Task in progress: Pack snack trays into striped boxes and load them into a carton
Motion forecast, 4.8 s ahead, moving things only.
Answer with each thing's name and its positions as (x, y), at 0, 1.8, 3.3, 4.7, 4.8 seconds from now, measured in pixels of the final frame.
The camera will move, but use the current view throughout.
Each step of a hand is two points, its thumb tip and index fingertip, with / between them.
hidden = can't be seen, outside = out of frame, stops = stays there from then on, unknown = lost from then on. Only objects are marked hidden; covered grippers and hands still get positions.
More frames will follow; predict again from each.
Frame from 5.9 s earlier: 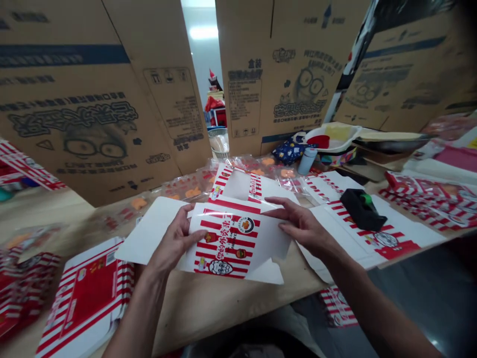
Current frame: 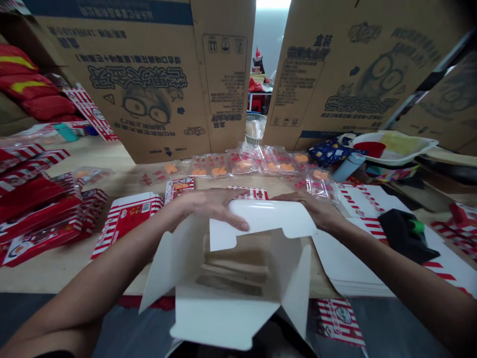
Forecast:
red-and-white striped display carton: (237, 254) (245, 260) (251, 236) (271, 198) (270, 199)
left hand: (242, 228)/(250, 194) (226, 206)/(225, 211) (242, 221)/(217, 187) (239, 237)/(235, 233) (230, 220)/(227, 221)

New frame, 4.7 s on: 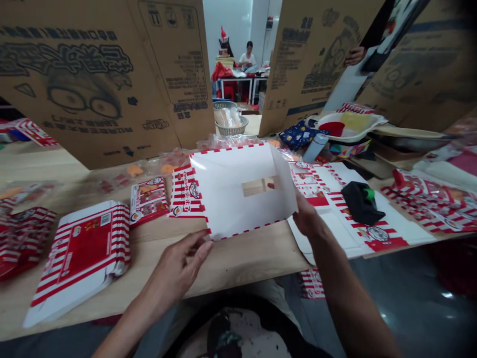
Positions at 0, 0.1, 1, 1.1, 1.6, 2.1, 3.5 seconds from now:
red-and-white striped display carton: (238, 191) (238, 192) (235, 201) (237, 200) (236, 193) (246, 175) (238, 191)
left hand: (206, 238)/(205, 233) (196, 221)/(196, 221) unknown

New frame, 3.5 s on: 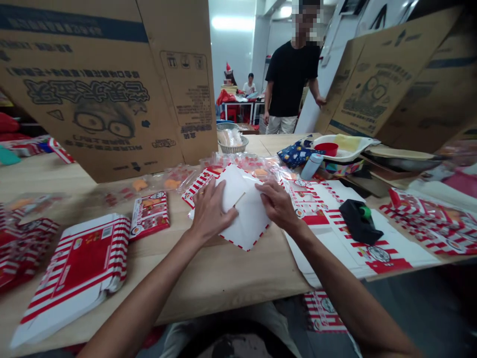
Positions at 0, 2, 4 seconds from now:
red-and-white striped display carton: (237, 206) (229, 220) (203, 215)
right hand: (264, 195)/(254, 188) (254, 250)/(240, 235) (268, 216)/(262, 192)

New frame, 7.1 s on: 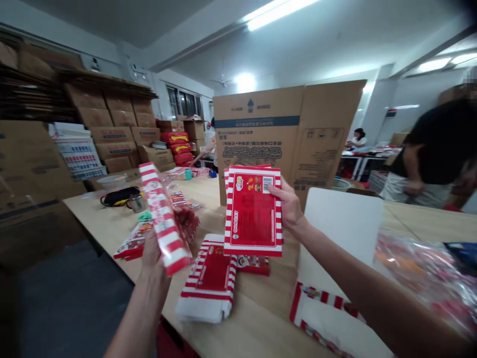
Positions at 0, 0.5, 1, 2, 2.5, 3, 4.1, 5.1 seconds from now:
red-and-white striped display carton: (335, 293) (335, 293) (335, 293) (358, 285) (354, 282) (345, 283) (344, 294) (358, 311)
red striped snack box: (164, 217) (316, 284) (427, 257) (404, 349) (395, 345) (384, 338) (389, 351) outside
red striped snack box: (255, 210) outside outside outside outside hidden (430, 245) (391, 286)
red striped snack box: (227, 199) (430, 193) outside stops
left hand: (170, 211)/(174, 203) (253, 235)/(257, 226) (356, 241)/(336, 231) (331, 291)/(315, 264) (400, 347)/(387, 340) (383, 353)/(371, 322) (348, 330)/(347, 318) (329, 276)/(322, 267)
right hand: (268, 185)/(266, 176) outside outside (429, 305)/(398, 292) outside unknown

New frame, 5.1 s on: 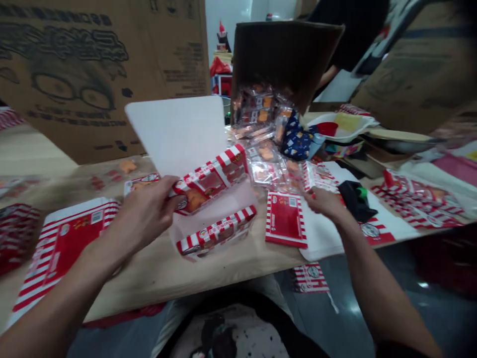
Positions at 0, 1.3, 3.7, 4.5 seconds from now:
red-and-white striped display carton: (205, 209) (198, 196) (216, 215) (216, 215)
red striped snack box: (218, 232) (216, 230) (206, 246) (206, 246)
red striped snack box: (211, 181) (213, 219) (212, 231) (212, 231)
red striped snack box: (286, 219) (291, 168) (216, 218) (216, 218)
bunch of red striped snack boxes: hidden hidden outside (185, 183)
left hand: (177, 197)/(177, 191) (208, 231)/(207, 213) outside (189, 224)/(190, 210)
right hand: (298, 192)/(300, 194) (298, 166)/(294, 153) (17, 163)/(52, 128) (193, 197)/(188, 161)

